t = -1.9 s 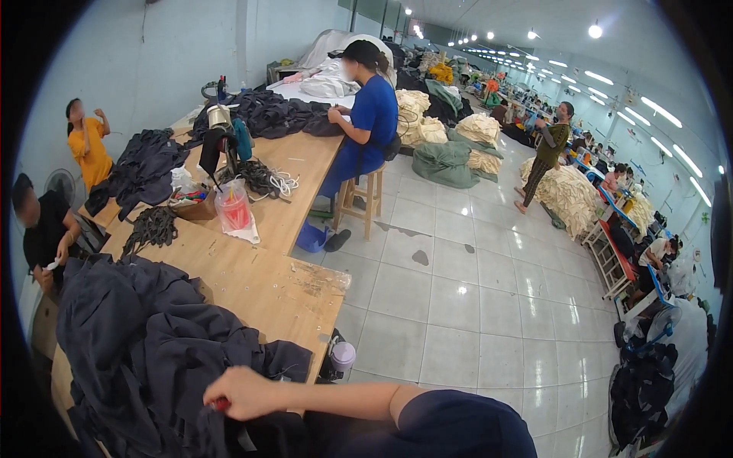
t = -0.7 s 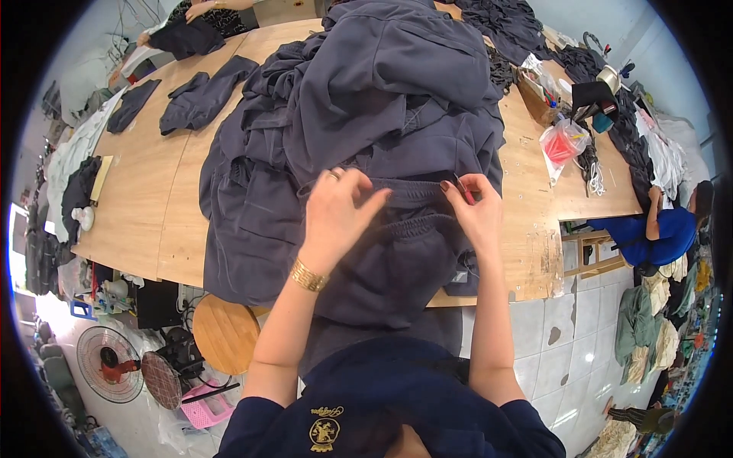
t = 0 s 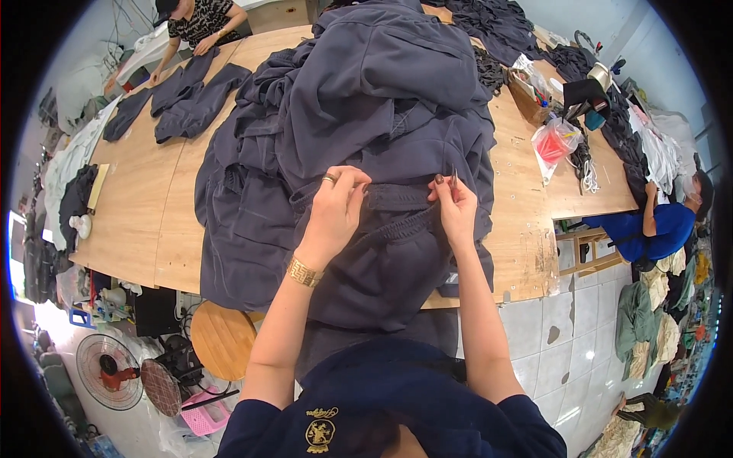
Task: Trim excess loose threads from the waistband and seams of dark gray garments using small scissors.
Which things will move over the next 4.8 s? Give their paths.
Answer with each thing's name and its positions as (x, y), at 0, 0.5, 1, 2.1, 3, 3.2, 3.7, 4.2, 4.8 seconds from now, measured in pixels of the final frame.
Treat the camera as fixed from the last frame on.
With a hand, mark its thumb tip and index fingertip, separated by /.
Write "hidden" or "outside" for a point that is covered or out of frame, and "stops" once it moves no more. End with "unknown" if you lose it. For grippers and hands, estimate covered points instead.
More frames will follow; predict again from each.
red-handled thread snips: (454, 185) (431, 175) (433, 174) (414, 200) (426, 186) (424, 184) (419, 189) (414, 196) (408, 203)
dark gray elastic-waist shorts: (389, 246) (390, 256) (383, 253) (375, 264) stops
left hand: (364, 190)/(369, 183) (365, 202)/(368, 197) (378, 195)/(379, 187) (380, 189)/(380, 185) (373, 203)/(377, 197) (374, 202)/(375, 196) (370, 200)/(377, 193) (376, 196)/(373, 190) (380, 189)/(373, 185)
right hand: (438, 178)/(431, 186) (421, 182)/(418, 185) (427, 187)/(427, 170) (408, 208)/(431, 202) (419, 194)/(440, 193) (419, 194)/(438, 191) (418, 199)/(435, 193) (413, 208)/(432, 200) (408, 212)/(425, 202)

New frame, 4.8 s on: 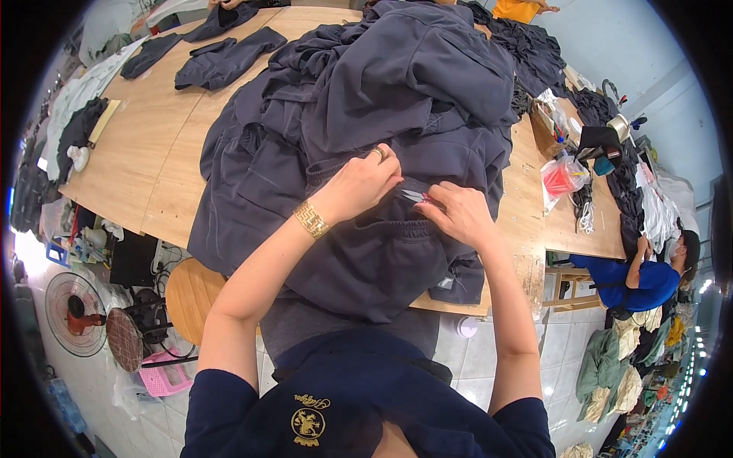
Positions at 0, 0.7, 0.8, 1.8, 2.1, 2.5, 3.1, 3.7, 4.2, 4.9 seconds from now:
red-handled thread snips: (420, 198) (412, 194) (412, 194) (421, 193) (415, 191) (419, 190) (426, 186) (418, 185) (421, 183) (426, 174)
right hand: (419, 206)/(436, 201) (410, 201)/(431, 197) (408, 201)/(429, 196) (420, 202)/(437, 198) (413, 199)/(432, 195) (417, 197)/(434, 196) (425, 196)/(441, 194) (417, 192)/(433, 189) (418, 190)/(435, 188) (425, 182)/(440, 184)

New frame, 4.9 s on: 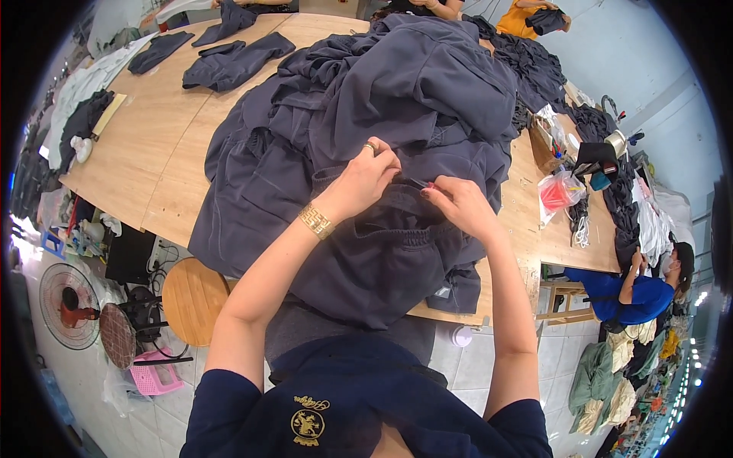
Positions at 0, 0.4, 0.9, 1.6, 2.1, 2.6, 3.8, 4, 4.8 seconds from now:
red-handled thread snips: (428, 185) (430, 191) (429, 195) (421, 194) (442, 170) (439, 185) (416, 219) (392, 227) (392, 230)
dark gray elastic-waist shorts: (376, 256) (377, 256) (378, 255) (378, 256) (387, 256) (377, 252) (348, 258) (347, 257) (338, 272)
left hand: (393, 169)/(394, 167) (396, 170)/(398, 167) (405, 170)/(407, 167) (406, 167)/(407, 165) (342, 128)/(347, 120) (378, 205)/(397, 216) (340, 214)/(356, 214) (344, 217)/(359, 218) (361, 234)/(365, 224)
right hand: (427, 193)/(441, 195) (429, 197)/(443, 197) (429, 203)/(440, 198) (421, 202)/(436, 197) (434, 182)/(446, 185) (426, 200)/(423, 200) (388, 218)/(385, 216) (376, 223)/(376, 216) (381, 228)/(380, 224)

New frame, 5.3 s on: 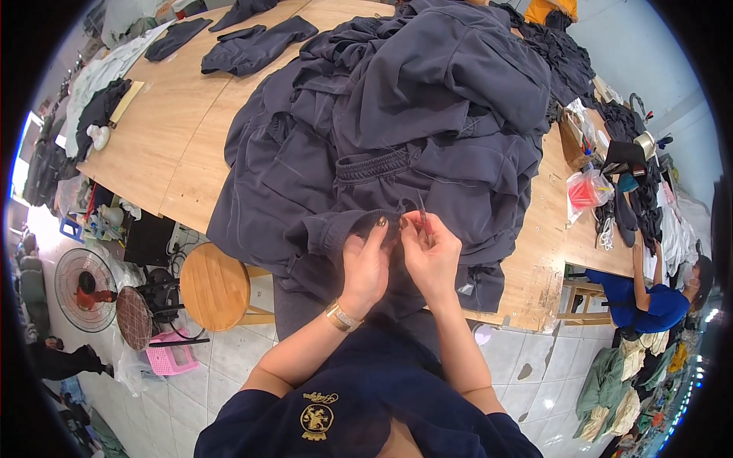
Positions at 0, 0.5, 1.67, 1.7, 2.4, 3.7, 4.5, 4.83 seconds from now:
red-handled thread snips: (425, 222) (438, 221) (440, 223) (453, 213) (423, 233) (417, 231) stops
right hand: (408, 222)/(407, 223) (417, 221)/(415, 218) (420, 223)/(421, 220) (424, 221)/(426, 219) (410, 245)/(439, 246) stops

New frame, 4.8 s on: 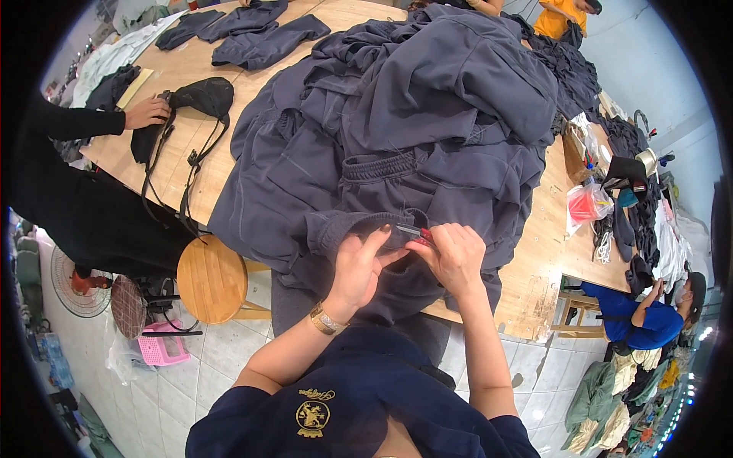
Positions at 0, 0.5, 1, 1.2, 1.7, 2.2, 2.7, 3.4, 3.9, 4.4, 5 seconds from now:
red-handled thread snips: (418, 232) (441, 222) (434, 211) (430, 227) (411, 235) (412, 235) (420, 231) (442, 223) (423, 233) (435, 229) (445, 231)
dark gray elastic-waist shorts: (366, 267) (365, 260) (358, 253) (360, 259) (361, 259) (362, 259) (363, 258) (366, 260) (362, 266) (367, 263) (369, 265)
left hand: (384, 230)/(394, 224) (396, 229)/(400, 220) (369, 210)/(378, 209) (370, 213)/(379, 212) (371, 213)/(381, 214) (373, 213)/(380, 213) (375, 215)/(383, 214) (381, 223)/(387, 216) (396, 236)/(401, 230) (388, 227)/(394, 220) (392, 227)/(399, 218)
right hand: (407, 244)/(436, 245) (429, 232)/(449, 231) (428, 221)/(438, 223) (414, 237)/(438, 240) (402, 248)/(431, 246) (405, 249)/(433, 246) (412, 239)/(432, 239) (427, 223)/(425, 220) (416, 236)/(421, 231) (419, 232)/(417, 233) (424, 233)/(430, 234)

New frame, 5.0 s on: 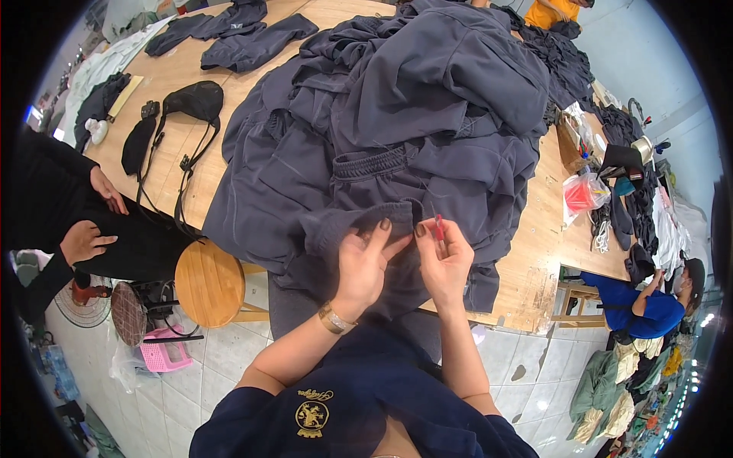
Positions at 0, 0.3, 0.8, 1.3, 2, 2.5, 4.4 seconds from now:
red-handled thread snips: (439, 227) (418, 240) (413, 240) (413, 238) (410, 222) (438, 224) (414, 237)
left hand: (385, 224)/(391, 216) (374, 216)/(380, 217) (376, 218)/(382, 220) (379, 218)/(386, 215) (383, 225)/(388, 216) (373, 216)/(384, 214) (371, 216)/(376, 216)
right hand: (417, 230)/(423, 230) (405, 249)/(424, 247) (403, 250)/(423, 248) (408, 248)/(427, 244) (396, 228)/(407, 226) (429, 228)/(434, 231) (403, 247)/(424, 246)

